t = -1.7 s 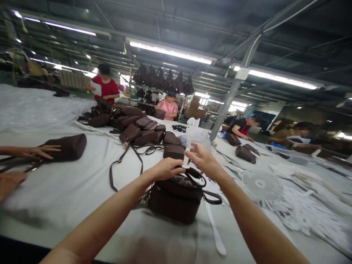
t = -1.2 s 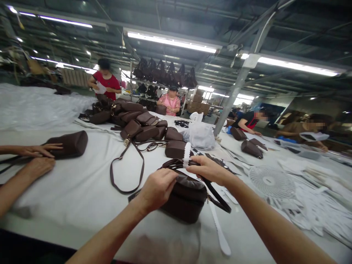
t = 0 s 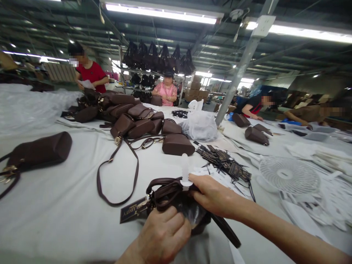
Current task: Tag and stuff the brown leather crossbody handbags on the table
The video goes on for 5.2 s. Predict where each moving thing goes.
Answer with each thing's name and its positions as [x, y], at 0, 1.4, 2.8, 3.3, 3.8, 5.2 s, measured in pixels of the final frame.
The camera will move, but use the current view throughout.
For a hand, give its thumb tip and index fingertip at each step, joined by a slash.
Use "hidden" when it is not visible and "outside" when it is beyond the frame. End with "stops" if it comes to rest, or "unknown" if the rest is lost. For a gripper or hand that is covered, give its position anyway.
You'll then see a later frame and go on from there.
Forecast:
brown leather crossbody handbag: [183, 210] [183, 198] hidden hidden [185, 203] [189, 212]
white strap wrapping strip: [185, 173] [185, 161] hidden hidden hidden hidden
left hand: [188, 228]/[189, 230] [184, 208]/[182, 213] unknown
right hand: [194, 192]/[184, 191] [196, 181]/[194, 183] unknown

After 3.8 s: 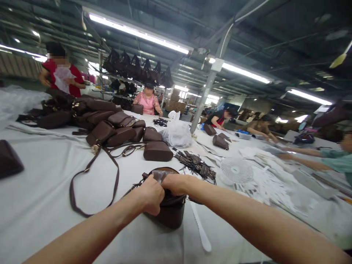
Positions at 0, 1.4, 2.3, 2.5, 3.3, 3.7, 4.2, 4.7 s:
brown leather crossbody handbag: [165, 199] [167, 204] [165, 199] [167, 199] [172, 200] [175, 201] [172, 203] [171, 212]
left hand: [156, 209]/[156, 203] [169, 192]/[171, 195] [153, 170]/[156, 170] [153, 171]/[156, 172] [183, 195]/[186, 191] [184, 197]/[192, 192] [187, 196]/[188, 197] [177, 195]/[179, 192]

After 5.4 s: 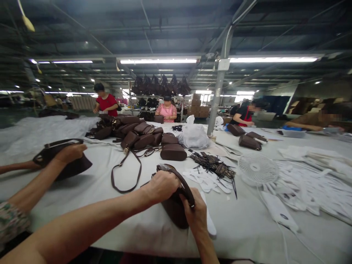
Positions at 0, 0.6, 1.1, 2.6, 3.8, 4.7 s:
brown leather crossbody handbag: [175, 199] [190, 207] [178, 204] [184, 197] stops
left hand: [175, 185]/[176, 188] [174, 187]/[168, 193] [171, 190]/[172, 187] [182, 220]/[186, 194] [184, 209]/[190, 192] [186, 204]/[191, 201]
right hand: [184, 195]/[180, 193] [216, 196]/[214, 193] [184, 198]/[184, 187] [192, 196]/[191, 201] [186, 189]/[189, 193] [189, 192]/[191, 197]

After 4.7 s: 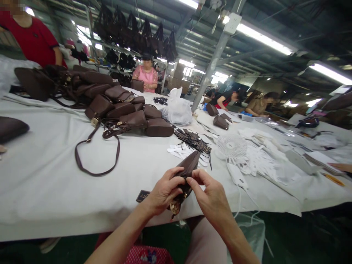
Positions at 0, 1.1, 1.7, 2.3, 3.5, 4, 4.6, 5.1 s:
brown leather crossbody handbag: [184, 180] [184, 179] [183, 176] [179, 175] [179, 187] [165, 177] [222, 114] hidden
left hand: [183, 189]/[187, 184] [181, 186]/[184, 188] [187, 193]/[178, 168] [173, 184]/[177, 171] [172, 181]/[172, 173] unknown
right hand: [189, 177]/[190, 182] [194, 179]/[188, 178] [188, 173]/[189, 181] [174, 176]/[177, 187] [213, 178]/[205, 180] [180, 187]/[186, 178] [216, 129]/[215, 128] [140, 118]/[145, 120]

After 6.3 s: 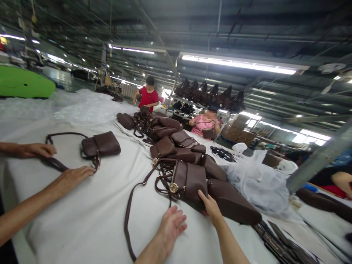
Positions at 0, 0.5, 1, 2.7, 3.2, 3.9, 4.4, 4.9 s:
brown leather crossbody handbag: [189, 184] [188, 193] outside outside stops
left hand: [181, 210]/[176, 206] [173, 200]/[172, 198] outside unknown
right hand: [200, 190]/[199, 192] [207, 212]/[204, 214] outside [301, 259]/[292, 247] [285, 257]/[291, 259] unknown

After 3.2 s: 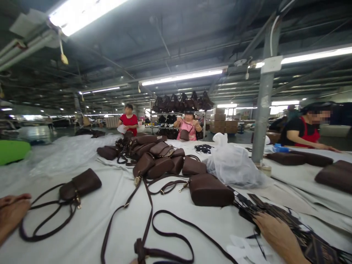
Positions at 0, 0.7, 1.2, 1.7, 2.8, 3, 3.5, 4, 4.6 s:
right hand: [251, 223]/[256, 223] outside unknown

